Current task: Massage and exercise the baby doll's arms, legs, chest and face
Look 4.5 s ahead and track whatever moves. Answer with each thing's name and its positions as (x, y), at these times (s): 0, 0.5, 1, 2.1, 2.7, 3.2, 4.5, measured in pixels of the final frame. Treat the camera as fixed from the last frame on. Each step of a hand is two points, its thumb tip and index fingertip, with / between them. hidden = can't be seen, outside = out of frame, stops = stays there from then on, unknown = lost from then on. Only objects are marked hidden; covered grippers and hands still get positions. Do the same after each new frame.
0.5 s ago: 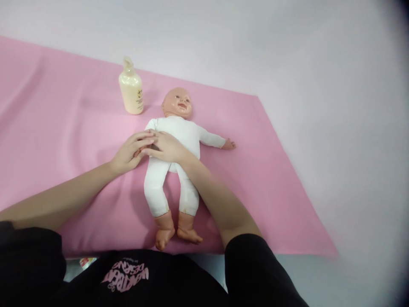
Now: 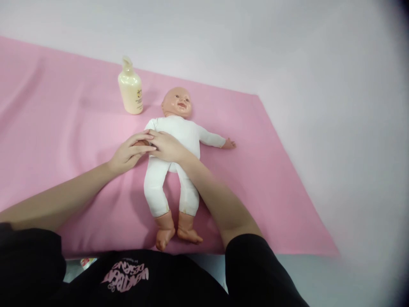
left hand: (144, 152)/(154, 150) (149, 149)/(152, 137) (147, 146)/(147, 143) (135, 148)/(119, 128) (158, 196)/(170, 183) unknown
right hand: (145, 147)/(137, 145) (149, 148)/(139, 141) (147, 144)/(139, 144) (166, 160)/(152, 154) (173, 179)/(159, 161) (148, 244)/(143, 220) (143, 257)/(147, 236)

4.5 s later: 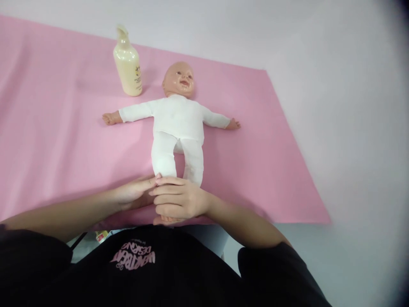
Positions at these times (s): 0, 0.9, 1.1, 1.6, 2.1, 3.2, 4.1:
left hand: (163, 175)/(175, 186) (161, 171)/(180, 189) (161, 173)/(177, 188) (163, 173)/(179, 183) (161, 172)/(180, 184) (161, 171)/(178, 180) (159, 191)/(182, 181)
right hand: (153, 227)/(156, 211) (156, 243)/(156, 224) (152, 231)/(151, 212) (153, 231)/(146, 212) (160, 242)/(151, 216) (153, 219)/(143, 207) (160, 205)/(148, 186)

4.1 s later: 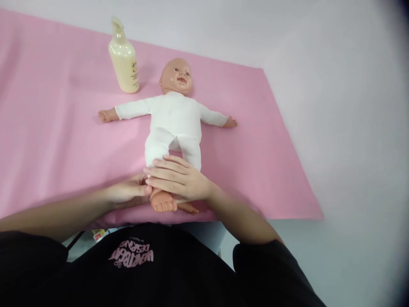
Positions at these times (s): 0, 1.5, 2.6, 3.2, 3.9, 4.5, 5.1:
left hand: (156, 189)/(179, 179) (157, 206)/(177, 187) (152, 186)/(172, 185) (153, 183)/(174, 183) (155, 174)/(173, 184) (154, 176)/(168, 183) (155, 173)/(161, 182)
right hand: (158, 203)/(145, 184) (156, 212)/(153, 196) (151, 217)/(151, 209) (151, 215)/(146, 216) (149, 221)/(144, 206) (150, 211)/(136, 201) (158, 211)/(148, 194)

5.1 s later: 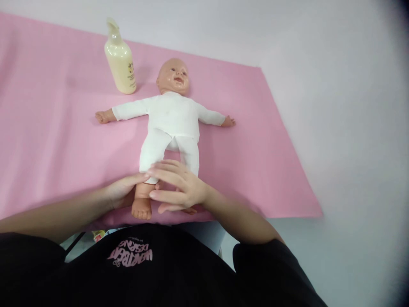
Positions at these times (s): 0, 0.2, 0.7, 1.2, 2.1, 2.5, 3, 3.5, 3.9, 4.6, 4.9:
left hand: (152, 174)/(160, 182) (155, 173)/(163, 178) (160, 168)/(164, 159) (153, 177)/(153, 151) (160, 216)/(180, 212) (153, 194)/(165, 192) (160, 196)/(168, 192) (158, 194)/(171, 192) (155, 194)/(168, 189) (151, 184)/(161, 183) (151, 184)/(163, 184)
right hand: (155, 211)/(145, 194) (160, 185)/(163, 176) (163, 183)/(175, 177) (165, 175)/(178, 176) (185, 153)/(178, 165) (160, 199)/(150, 182) (155, 205)/(160, 183) (164, 207)/(157, 191) (157, 209)/(154, 187) (159, 186)/(155, 172) (157, 199)/(159, 179)

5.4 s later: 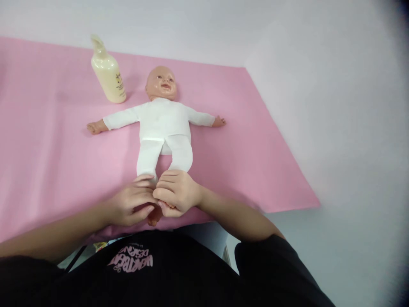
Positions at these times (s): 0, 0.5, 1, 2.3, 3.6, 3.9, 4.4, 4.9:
left hand: (152, 203)/(161, 207) (157, 212)/(170, 209) (151, 199)/(162, 198) (144, 197)/(154, 190) (154, 205)/(164, 207) (155, 205)/(162, 210) (151, 187)/(155, 194) (151, 179)/(156, 182)
right hand: (155, 202)/(161, 200) (150, 211)/(146, 190) (155, 192)/(157, 187) (153, 198)/(161, 178) (154, 214)/(151, 201) (152, 211)/(156, 204) (152, 206)/(158, 203) (146, 201)/(156, 194)

